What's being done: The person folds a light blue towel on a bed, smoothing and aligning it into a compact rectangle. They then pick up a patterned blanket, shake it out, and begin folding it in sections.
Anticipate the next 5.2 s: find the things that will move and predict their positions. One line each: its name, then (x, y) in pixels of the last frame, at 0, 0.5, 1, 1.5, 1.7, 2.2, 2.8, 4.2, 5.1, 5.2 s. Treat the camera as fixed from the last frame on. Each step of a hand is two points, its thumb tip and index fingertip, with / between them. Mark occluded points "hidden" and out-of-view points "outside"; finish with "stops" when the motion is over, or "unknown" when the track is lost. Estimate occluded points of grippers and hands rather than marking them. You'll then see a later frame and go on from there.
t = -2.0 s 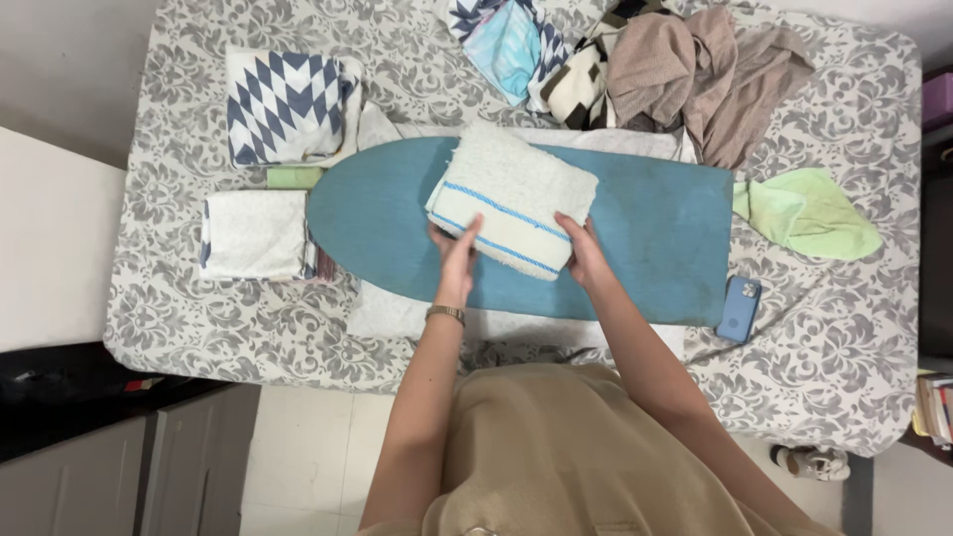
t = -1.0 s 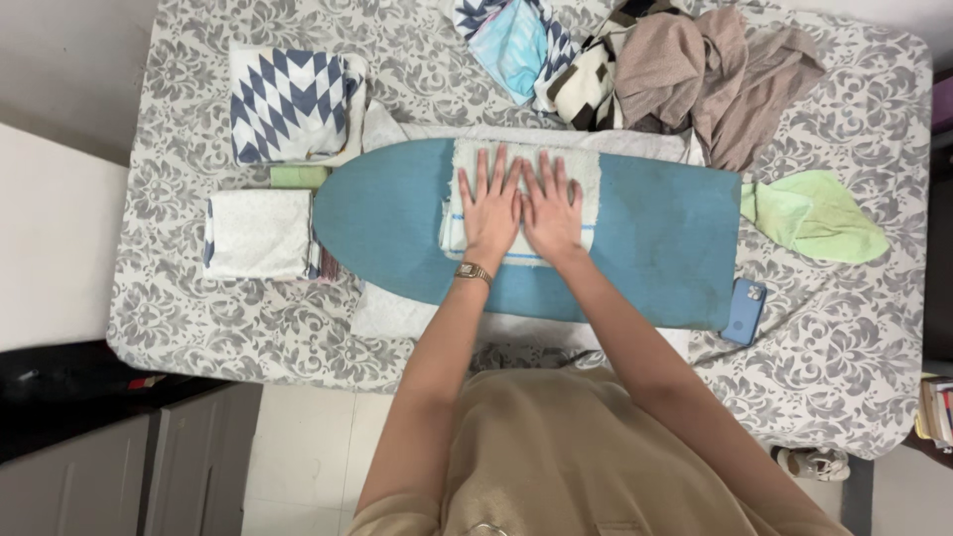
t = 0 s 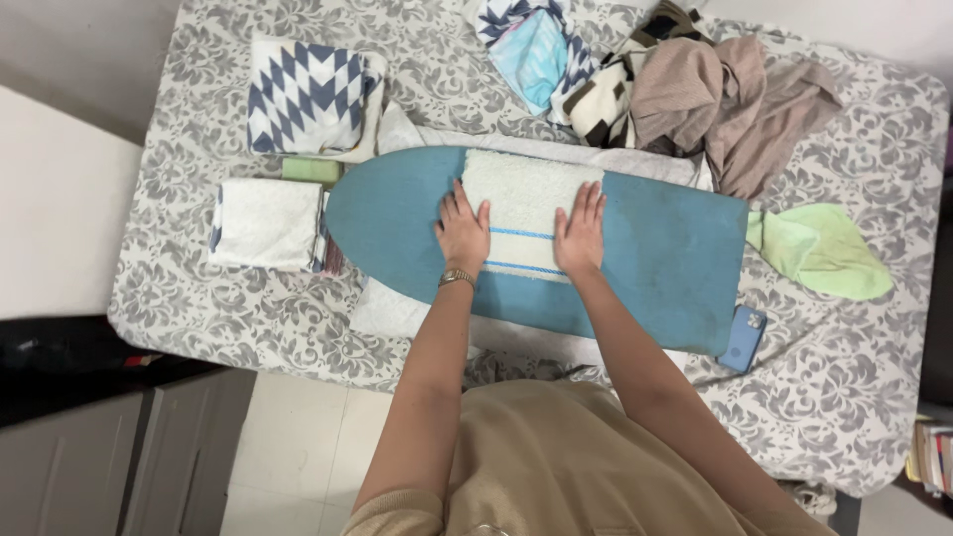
pale towel with blue stripes: (532, 214) (541, 207) (526, 219) (411, 214) (351, 186) (217, 110) (185, 74) (223, 66) (191, 41) (191, 41)
small folded green cloth: (311, 170) (311, 170) (311, 170) (311, 170) (311, 170) hidden hidden (304, 142) (80, 99) (100, 109)
left hand: (487, 202)/(454, 180) (500, 191)/(471, 209) (482, 208)/(460, 200) (367, 210)/(350, 209) (305, 194)/(310, 194) (137, 147)/(163, 139) (187, 106)/(192, 112) (255, 105)/(257, 112) (200, 158)/(188, 163) (212, 169)/(196, 174)
right hand: (558, 209)/(587, 183) (586, 204)/(594, 203) (575, 217)/(585, 210) (459, 208)/(477, 193) (400, 178)/(423, 161) (272, 105)/(298, 83) (228, 87)/(259, 73) (358, 159)/(374, 153) (237, 142)/(246, 119) (250, 147)/(255, 125)

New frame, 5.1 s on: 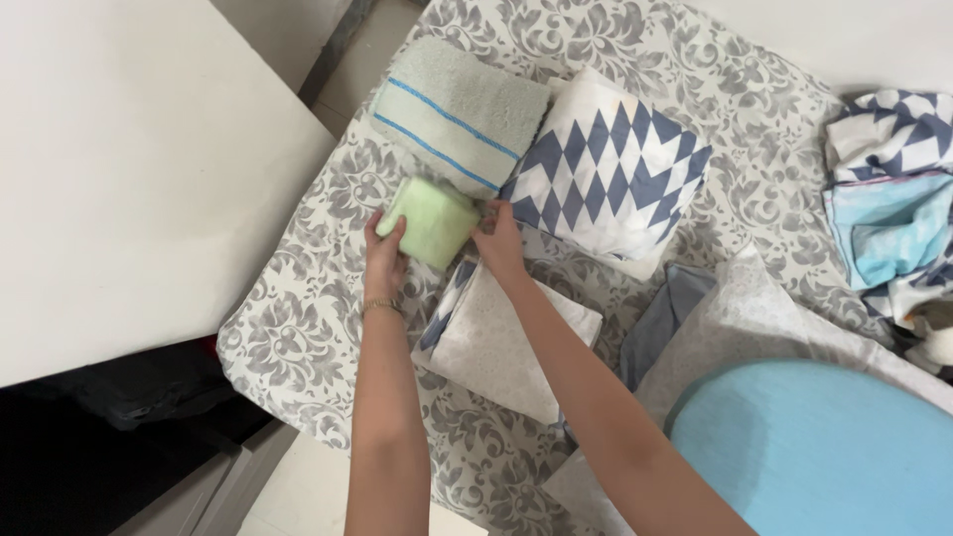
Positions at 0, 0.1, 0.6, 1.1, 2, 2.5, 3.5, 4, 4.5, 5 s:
small folded green cloth: (430, 223) (426, 227) (372, 224) stops
cream blanket with black and brown squares: outside outside outside outside outside outside (909, 279) outside outside (847, 416)
left hand: (405, 221)/(381, 213) (402, 229)/(375, 220) (434, 249)/(404, 239) (624, 285)/(614, 259) (890, 380)/(923, 351) (885, 347)/(918, 313) (849, 290)/(829, 284) outside outside (765, 405)/(745, 394)
right hand: (467, 228)/(486, 203) (478, 239)/(494, 214) (543, 265)/(550, 250) (657, 275)/(664, 259) (900, 357)/(909, 342) (910, 369)/(926, 344) (900, 354)/(932, 344) outside outside (928, 491)/(863, 444)

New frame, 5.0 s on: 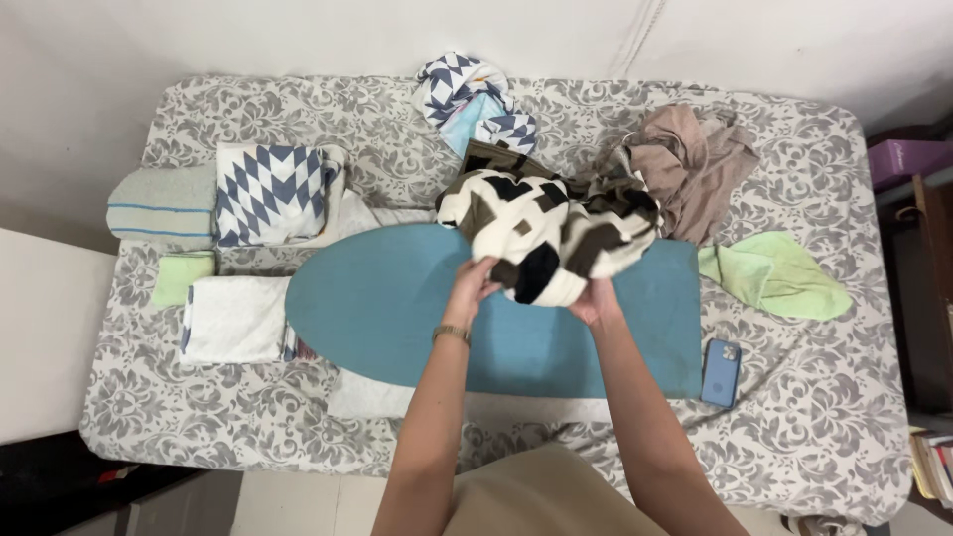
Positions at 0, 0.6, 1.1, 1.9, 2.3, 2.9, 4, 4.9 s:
cream blanket with black and brown squares: (545, 231) (527, 291) (520, 299) (543, 261) (594, 197) (554, 257) (521, 272) (499, 237)
left hand: (497, 254)/(495, 256) (455, 311)/(440, 304) (499, 340)/(488, 294) (525, 229)/(520, 215) (524, 215)/(520, 206) (537, 300)/(530, 266) (465, 251)/(476, 245) (365, 260)/(386, 243)
right hand: (593, 246)/(559, 242) (561, 331)/(552, 322) (562, 294)/(548, 293) (568, 268)/(556, 256) (602, 225)/(612, 195) (604, 252)/(619, 233) (523, 300)/(514, 288) (630, 156)/(636, 124)

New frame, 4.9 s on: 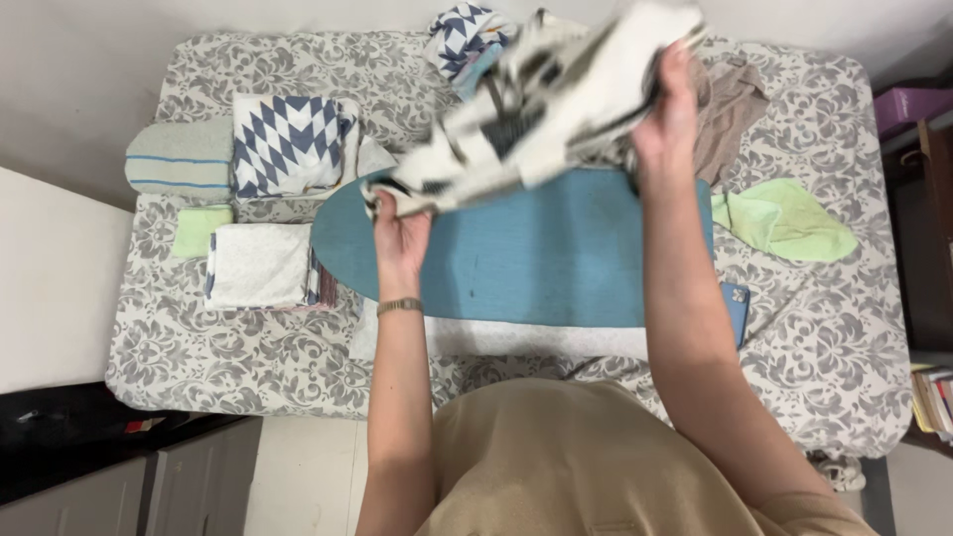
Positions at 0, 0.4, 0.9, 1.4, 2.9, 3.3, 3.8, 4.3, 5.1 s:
cream blanket with black and brown squares: (536, 112) (517, 171) (530, 151) (508, 203) (567, 118) (525, 204) (531, 196) (525, 169) (522, 133)
left hand: (381, 189)/(401, 172) (398, 215)/(410, 210) (413, 209)/(412, 196) (413, 235)/(424, 231) (365, 132)/(380, 101) (425, 237)/(431, 239) (474, 185)/(490, 188) (420, 117)/(448, 99) (325, 119)/(338, 105)
right hand: (651, 68)/(657, 35) (619, 186)/(615, 188) (642, 108)/(634, 87) (587, 266)/(586, 265) (755, 125)/(746, 91) (622, 249)/(618, 247) (562, 259)/(549, 257) (597, 254)/(581, 237) (722, 159)/(721, 145)

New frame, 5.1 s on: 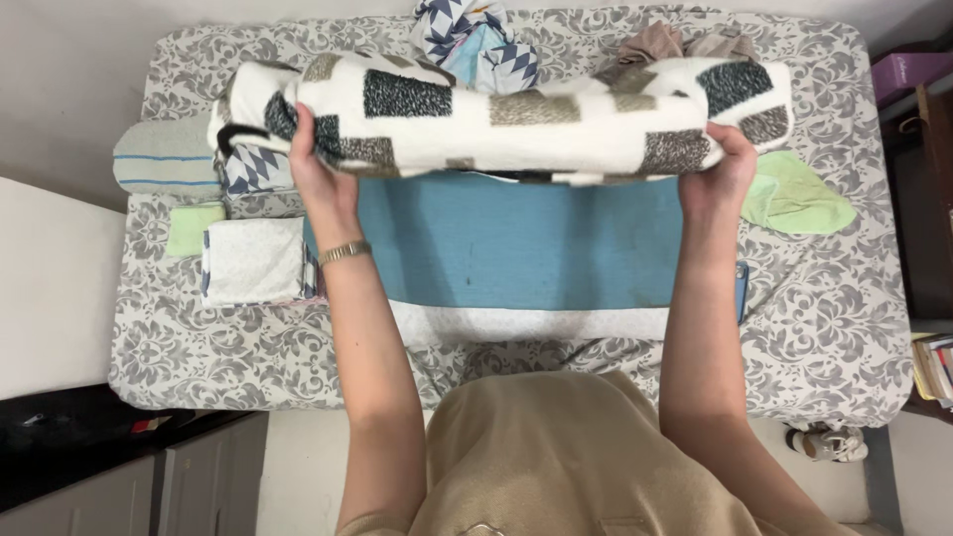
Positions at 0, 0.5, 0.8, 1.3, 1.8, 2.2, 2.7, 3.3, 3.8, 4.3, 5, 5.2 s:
cream blanket with black and brown squares: (506, 119) (504, 199) (504, 198) (489, 193) (484, 191) (485, 194) (497, 201) (510, 208) (493, 201) (501, 203) (492, 209) (493, 208)
left hand: (305, 113)/(319, 99) (358, 249)/(353, 247) (388, 238)/(370, 224) (467, 228)/(444, 204) (513, 191)/(508, 185) (521, 240)/(528, 228) (536, 272)/(549, 245) (547, 318)/(553, 311) (565, 210)/(575, 207) (528, 223)/(525, 212) (412, 206)/(398, 200) (421, 214)/(406, 219)
right hand: (709, 137)/(708, 123) (651, 242)/(657, 238) (651, 205)/(639, 193) (542, 269)/(516, 237) (520, 271)/(513, 248) (621, 188)/(603, 196) (649, 182)/(647, 174) (676, 205)/(665, 195) (598, 232)/(600, 194) (670, 216)/(671, 217) (663, 246)/(662, 232) (638, 233)/(648, 216)

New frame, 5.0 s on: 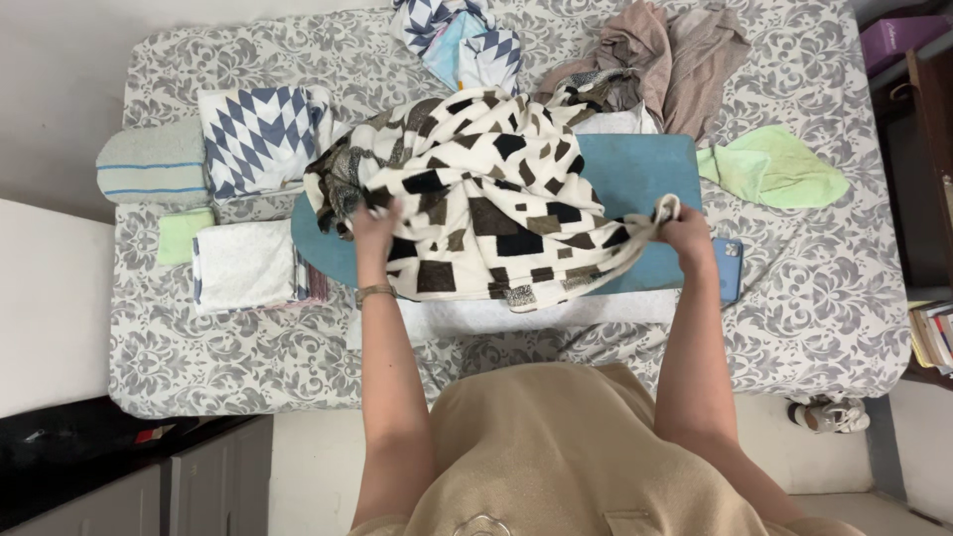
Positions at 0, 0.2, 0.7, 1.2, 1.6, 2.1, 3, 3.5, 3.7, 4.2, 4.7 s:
cream blanket with black and brown squares: (479, 197) (480, 196) (470, 188) (468, 190) (498, 70) (476, 148) (474, 171) (496, 157) (508, 173) (469, 175) (478, 189)
left hand: (397, 198)/(383, 192) (407, 206)/(392, 211) (372, 190)/(368, 158) (447, 205)/(441, 219) outside (283, 161)/(290, 149) (477, 183)/(501, 184) (464, 178)/(477, 166) (380, 118)/(381, 93) (373, 185)/(396, 176) (526, 269)/(536, 249)
right hand: (654, 226)/(654, 212) (628, 215)/(638, 197) (618, 208)/(617, 199) (547, 233)/(563, 214) (723, 22)/outside (695, 187)/(690, 184) (640, 185)/(637, 182) (719, 170)/(705, 156) (761, 184)/(761, 134) (610, 216)/(614, 218) (560, 158)/(547, 159)

